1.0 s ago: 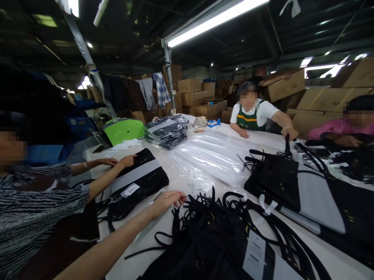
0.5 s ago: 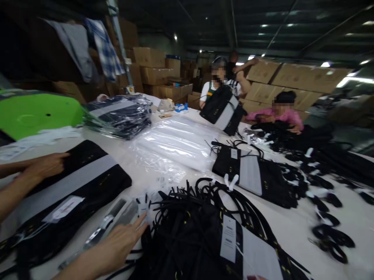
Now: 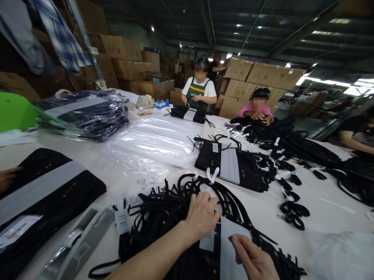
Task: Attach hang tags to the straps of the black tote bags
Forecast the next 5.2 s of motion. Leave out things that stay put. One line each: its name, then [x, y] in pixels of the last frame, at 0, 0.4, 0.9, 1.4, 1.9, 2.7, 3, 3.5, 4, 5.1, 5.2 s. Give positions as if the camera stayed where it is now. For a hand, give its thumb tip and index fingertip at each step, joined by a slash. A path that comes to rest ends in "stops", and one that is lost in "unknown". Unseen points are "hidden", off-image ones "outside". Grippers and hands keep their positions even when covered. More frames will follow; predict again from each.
left hand: [218, 210]/[213, 207] [210, 238]/[215, 227] [204, 250]/[211, 236] [198, 205]/[198, 209] [202, 215]/[203, 210] [201, 210]/[211, 212] [201, 209]/[207, 212] [202, 211]/[206, 212] [203, 213]/[212, 215] [192, 203]/[194, 204] [192, 203]/[194, 204]
right hand: [233, 239]/[232, 249] [235, 238]/[232, 252] [220, 218]/[215, 228] [209, 222]/[200, 225] [223, 219]/[215, 224] [211, 212]/[210, 220] [209, 210]/[210, 220] [207, 210]/[209, 226] [212, 217]/[214, 229] [202, 220]/[207, 215] [202, 217]/[206, 212]

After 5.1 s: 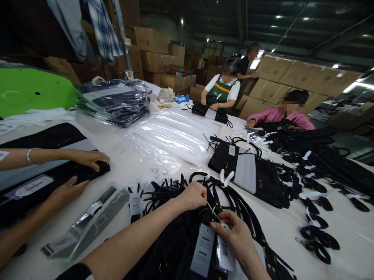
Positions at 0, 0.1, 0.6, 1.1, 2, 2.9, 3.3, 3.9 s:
white barcode hang tag: [225, 253] [224, 251] [217, 239] [224, 240] [220, 233] [212, 230] [211, 227] [206, 220]
left hand: [203, 202]/[206, 204] [204, 202]/[206, 203] [201, 205]/[202, 205] [210, 206]/[208, 205] [206, 215]/[199, 212] [210, 254]/[207, 241] [210, 250]/[207, 241] [205, 229]/[206, 224]
right hand: [213, 222]/[217, 218] [213, 219]/[217, 215] [210, 205]/[205, 204] [212, 207]/[211, 208] [218, 227]/[219, 230] [213, 225]/[218, 231] [208, 234]/[211, 239] [202, 235]/[198, 237]

